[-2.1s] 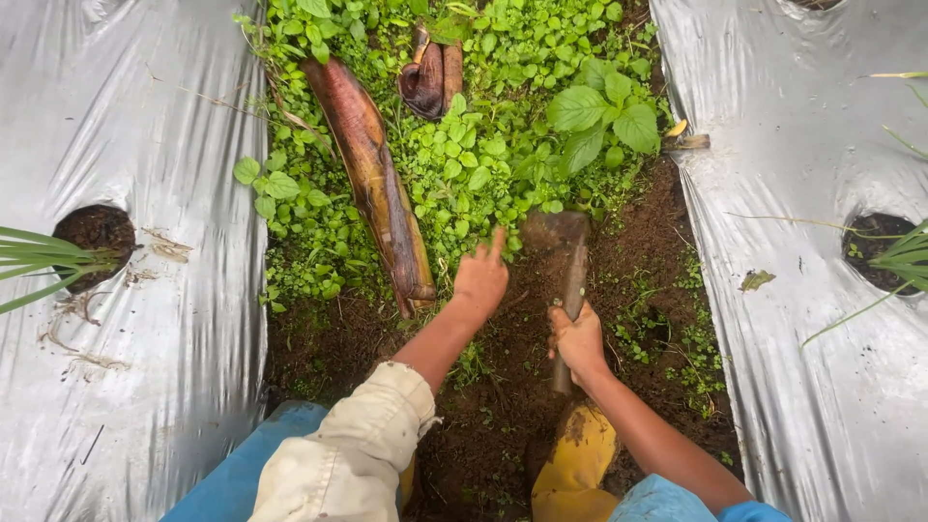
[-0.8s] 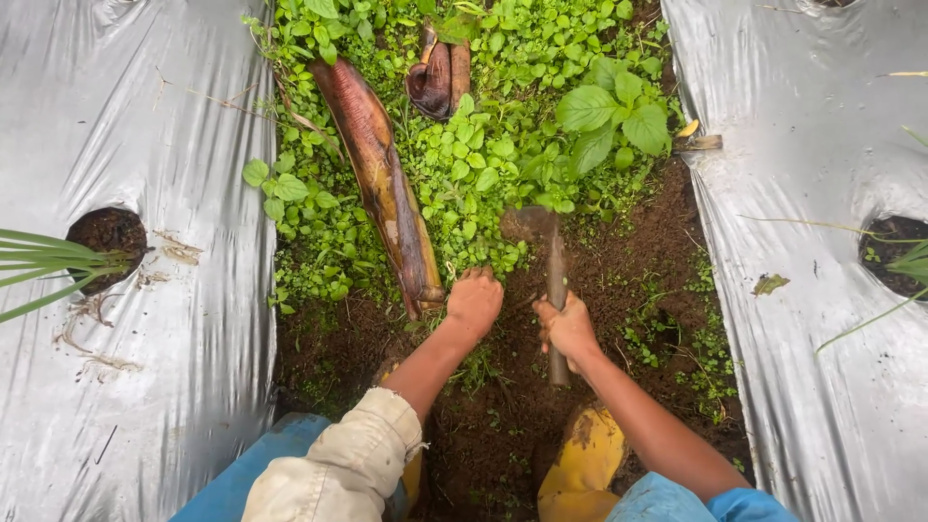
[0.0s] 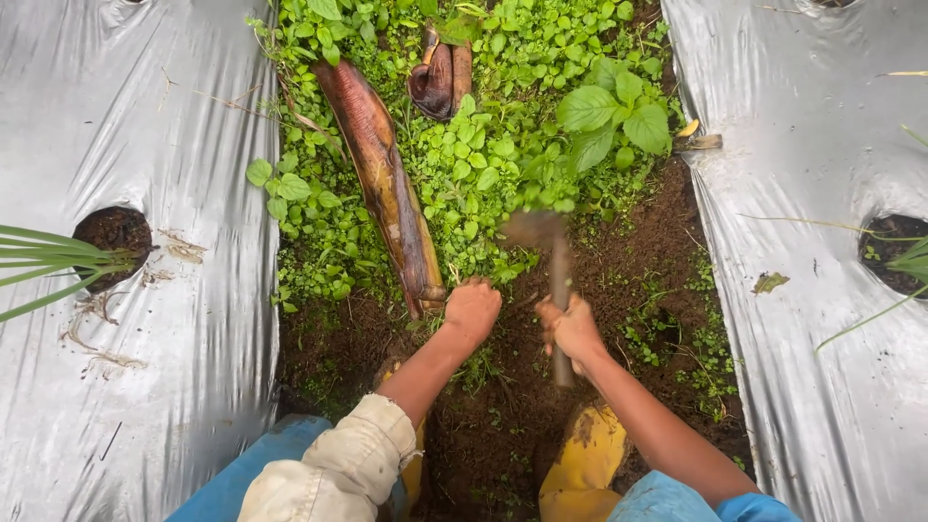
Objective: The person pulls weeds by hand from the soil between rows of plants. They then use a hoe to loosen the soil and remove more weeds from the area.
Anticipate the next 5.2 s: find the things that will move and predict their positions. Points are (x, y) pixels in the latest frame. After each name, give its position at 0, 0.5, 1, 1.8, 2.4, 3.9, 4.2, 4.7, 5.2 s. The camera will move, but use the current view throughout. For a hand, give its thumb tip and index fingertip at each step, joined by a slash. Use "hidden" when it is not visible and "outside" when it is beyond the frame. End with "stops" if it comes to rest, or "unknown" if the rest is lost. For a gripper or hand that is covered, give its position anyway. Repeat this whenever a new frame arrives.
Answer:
small hoe with wooden handle: (558, 276) (549, 309) (572, 285) (537, 307) (528, 323) (535, 330) (546, 297) (528, 320) (526, 344)
pile of loose green weeds: (476, 368) (476, 368) (476, 368) (476, 368) (476, 368) (444, 374) stops
left hand: (483, 309)/(482, 308) (498, 289)/(505, 269) (478, 307)/(477, 305) (453, 317)/(444, 321) (451, 316)/(448, 299) (451, 369)/(473, 339) (454, 361)/(470, 336) (451, 360)/(468, 337) (457, 350)/(479, 319)
right hand: (544, 303)/(549, 304) (531, 346)/(535, 347) (547, 318)/(552, 319) (523, 341)/(530, 340) (514, 363)/(519, 361) (525, 361)/(531, 358) (528, 331)/(534, 332) (518, 350)/(525, 349) (521, 384)/(526, 384)

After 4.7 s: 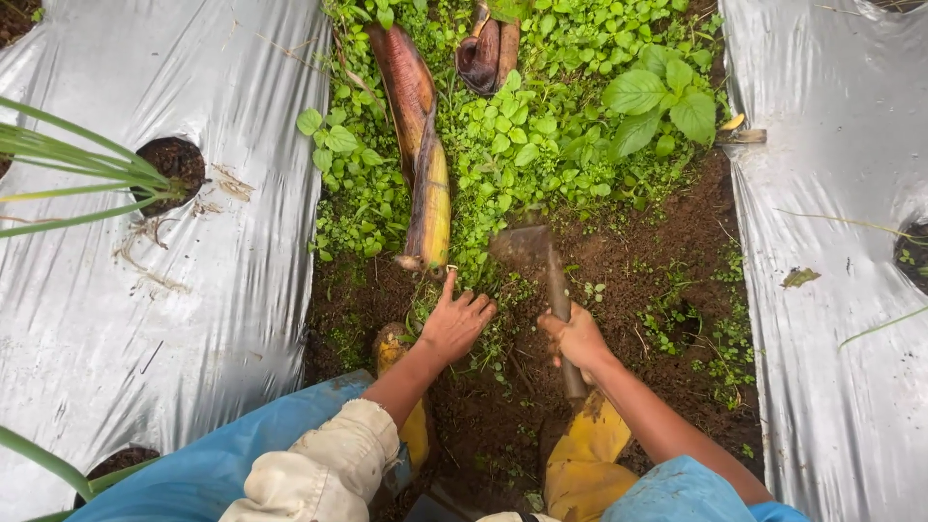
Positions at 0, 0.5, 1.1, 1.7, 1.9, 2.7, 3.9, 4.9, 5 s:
small hoe with wooden handle: (555, 290) (549, 314) (562, 299) (554, 316) (579, 295) (582, 318) (615, 222) (643, 248) (643, 248)
pile of loose green weeds: (464, 331) (469, 331) (465, 328) (460, 330) (452, 326) (436, 308) stops
left hand: (472, 325)/(490, 306) (478, 317)/(503, 288) (479, 319)/(499, 301) (462, 327)/(486, 308) (449, 320)/(479, 301) (497, 303)/(513, 274) (489, 244)/(483, 257) (560, 288)/(565, 266) (558, 288)/(561, 264)
right hand: (542, 319)/(549, 318) (541, 352)/(545, 353) (551, 330)/(555, 330) (540, 347)/(546, 345) (556, 330)/(562, 330) (562, 352)/(565, 350) (604, 255)/(633, 237) (594, 283)/(591, 276) (592, 276)/(588, 264)

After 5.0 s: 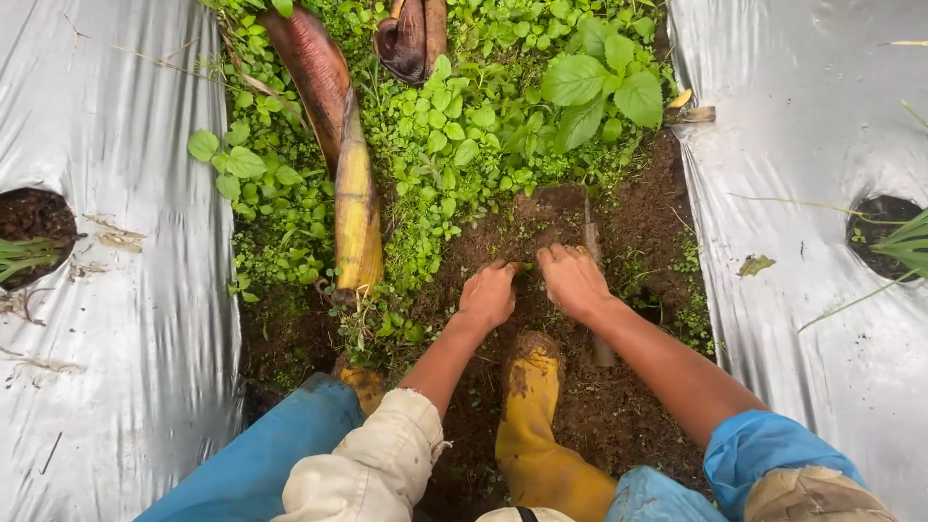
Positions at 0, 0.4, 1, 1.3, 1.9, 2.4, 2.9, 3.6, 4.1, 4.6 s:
left hand: (516, 288)/(516, 262) (510, 288)/(511, 260) (528, 269)/(538, 247) (604, 287)/(618, 264) (637, 320)/(636, 287) (590, 321)/(611, 298) (587, 318)/(603, 300) (525, 268)/(537, 254) (387, 223)/(382, 218) (399, 277)/(408, 252)
right hand: (548, 272)/(543, 260) (537, 282)/(535, 276) (546, 280)/(550, 268) (650, 283)/(652, 260) (674, 274)/(675, 265) (664, 290)/(655, 282) (630, 335)/(627, 331) (601, 279)/(606, 263) (476, 258)/(473, 231) (453, 252)/(449, 231)

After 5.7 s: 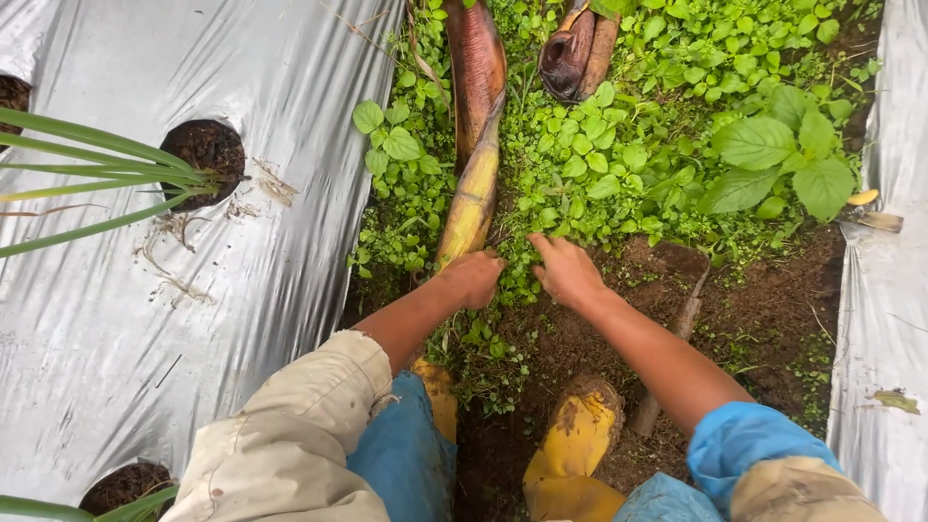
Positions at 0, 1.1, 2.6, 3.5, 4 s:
handful of leafy green weeds: hidden (526, 272) (517, 292) (536, 282) (488, 339)
left hand: (493, 283)/(501, 263) (483, 280)/(491, 252) (469, 275)/(481, 240) (470, 279)/(482, 243) (468, 291)/(481, 254)
right hand: (538, 268)/(533, 238) (549, 267)/(541, 262) (540, 300)/(517, 285) (565, 291)/(540, 270) (513, 357)/(502, 326)

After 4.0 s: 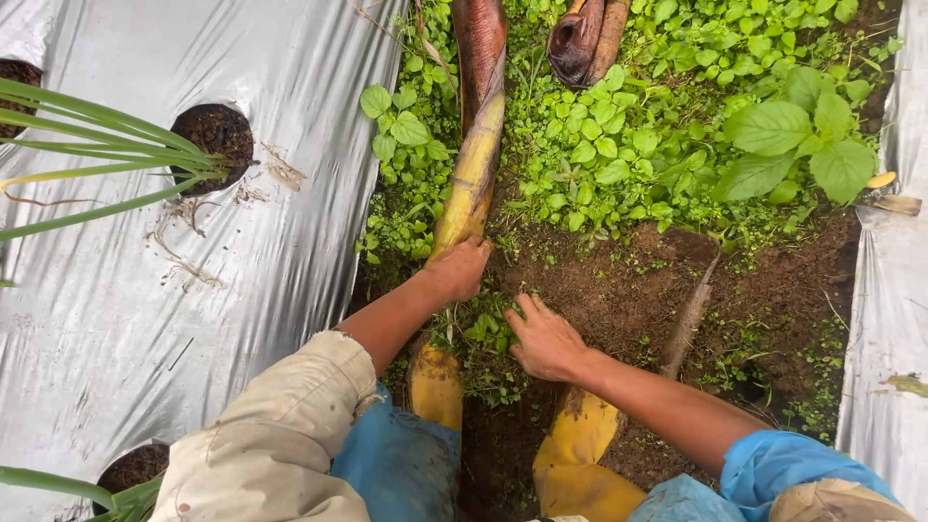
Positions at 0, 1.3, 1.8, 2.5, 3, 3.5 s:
handful of leafy green weeds: (496, 328) (516, 307) stops
right hand: (521, 346)/(510, 315) (549, 253)/(543, 238) (545, 246)/(546, 237) (519, 248)/(515, 227) (520, 259)/(510, 253) (542, 219)/(548, 205)

